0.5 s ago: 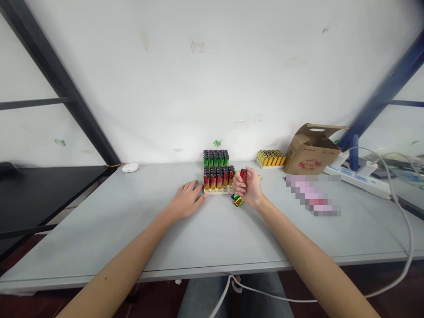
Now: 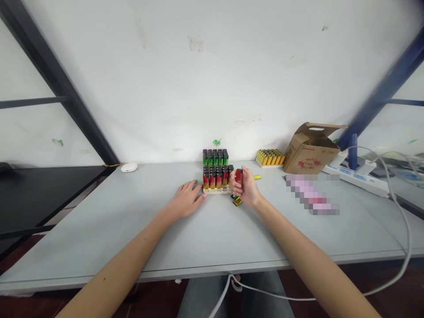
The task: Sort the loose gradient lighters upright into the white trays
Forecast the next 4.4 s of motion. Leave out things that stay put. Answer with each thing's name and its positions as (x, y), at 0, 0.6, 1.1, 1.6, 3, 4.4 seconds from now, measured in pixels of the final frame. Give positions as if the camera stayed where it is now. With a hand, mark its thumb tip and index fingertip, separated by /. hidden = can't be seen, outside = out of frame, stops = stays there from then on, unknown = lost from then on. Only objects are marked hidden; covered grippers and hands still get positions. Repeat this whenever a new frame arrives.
red-yellow gradient lighter: (239, 178) (226, 181) stops
right hand: (239, 168)/(236, 179) (228, 177)/(223, 174) (229, 181)/(224, 174) (238, 173)/(232, 169) (246, 175)/(247, 178) (245, 165)/(246, 178)

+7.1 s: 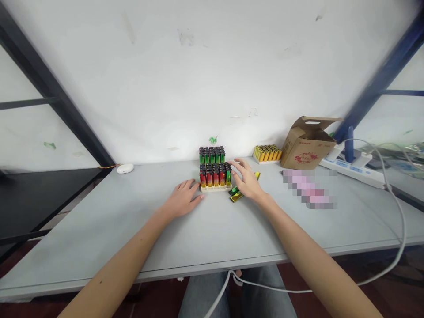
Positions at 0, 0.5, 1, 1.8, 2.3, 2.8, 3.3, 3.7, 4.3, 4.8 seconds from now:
green-yellow gradient lighter: (235, 190) (235, 190) (237, 189) (249, 167) (248, 166) (251, 166) (249, 168) (234, 172) (212, 181) (211, 181)
right hand: (233, 172)/(227, 163) (239, 188)/(235, 187) (236, 191)/(235, 189) (243, 158)/(240, 160) (251, 152)/(244, 167) (254, 154)/(253, 168) (251, 154)/(249, 169) (235, 165)/(231, 166) (216, 186)/(212, 179) (217, 184)/(211, 173)

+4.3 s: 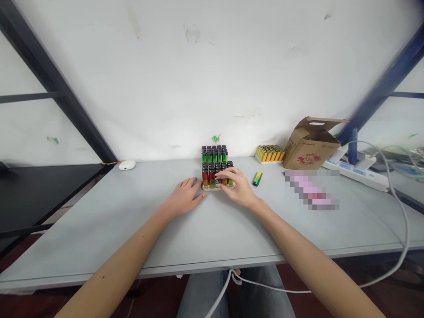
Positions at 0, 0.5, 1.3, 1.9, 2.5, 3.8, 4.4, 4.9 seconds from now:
green-yellow gradient lighter: hidden hidden (243, 194) (242, 189) (242, 165) (247, 168) (233, 178) (220, 180)
right hand: (219, 185)/(215, 178) (219, 183)/(214, 172) (235, 182)/(241, 184) (231, 187)/(232, 182) (240, 164)/(239, 161) (246, 157)/(248, 172) (231, 169)/(225, 175) (223, 180)/(218, 174)

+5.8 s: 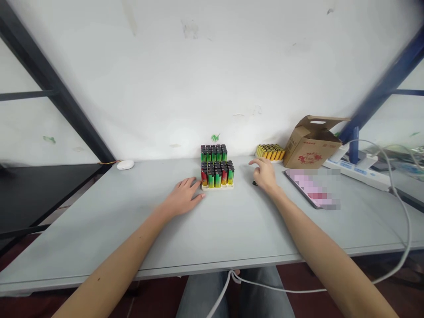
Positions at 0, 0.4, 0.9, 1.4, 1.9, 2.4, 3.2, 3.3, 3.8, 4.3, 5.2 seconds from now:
green-yellow gradient lighter: (255, 182) (245, 178) (242, 175) (251, 167) (250, 169) (252, 168) (248, 171) (246, 172) (233, 181) (227, 179) (225, 179)
right hand: (258, 169)/(248, 164) (249, 174)/(243, 173) (241, 178)/(240, 175) (246, 158)/(247, 159) (247, 161)/(250, 171) (250, 160)/(252, 170) (247, 158)/(247, 164) (244, 159)/(244, 165) (229, 176)/(224, 176) (225, 180)/(223, 178) (227, 179)/(223, 166)

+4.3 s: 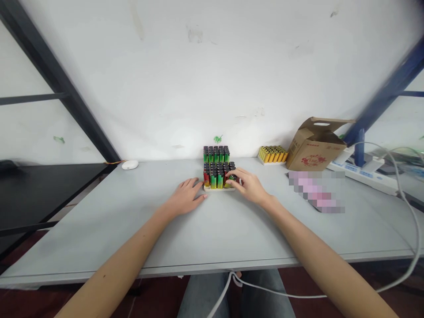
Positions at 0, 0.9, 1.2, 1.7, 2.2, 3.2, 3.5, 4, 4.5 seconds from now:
white tray of red and mixed lighters: (219, 177) (219, 177) (219, 177) (220, 177) (229, 174) (247, 161) stops
right hand: (227, 181)/(225, 179) (229, 180)/(225, 167) (227, 184)/(235, 158) (224, 190)/(228, 166) (234, 188)/(236, 166) (252, 171)/(263, 154) (237, 178)/(241, 172) (228, 183)/(241, 172) (230, 179)/(240, 170)

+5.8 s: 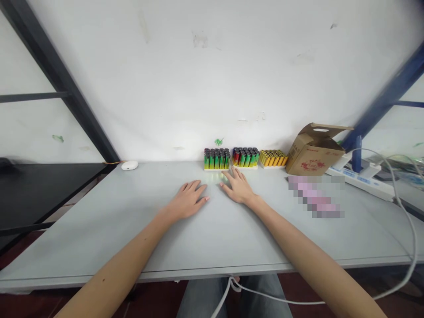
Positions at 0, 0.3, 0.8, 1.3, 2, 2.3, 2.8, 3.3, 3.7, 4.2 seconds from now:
white tray of green lighters: (217, 159) (217, 159) (217, 159) (217, 160) (217, 162) (220, 167) stops
left hand: (207, 197)/(207, 187) (207, 197)/(207, 187) (207, 198)/(207, 187) (207, 199)/(207, 187) (207, 198)/(207, 188) (207, 198)/(208, 187) (207, 198)/(207, 187) (207, 197)/(207, 188) (205, 192)/(204, 177) (207, 190)/(198, 167)
right hand: (221, 184)/(223, 172) (217, 180)/(222, 169) (214, 180)/(220, 169) (213, 178)/(220, 168) (213, 182)/(220, 172) (217, 189)/(222, 177) (240, 179)/(241, 170) (225, 183)/(232, 163) (228, 185)/(235, 165) (232, 182)/(235, 161)

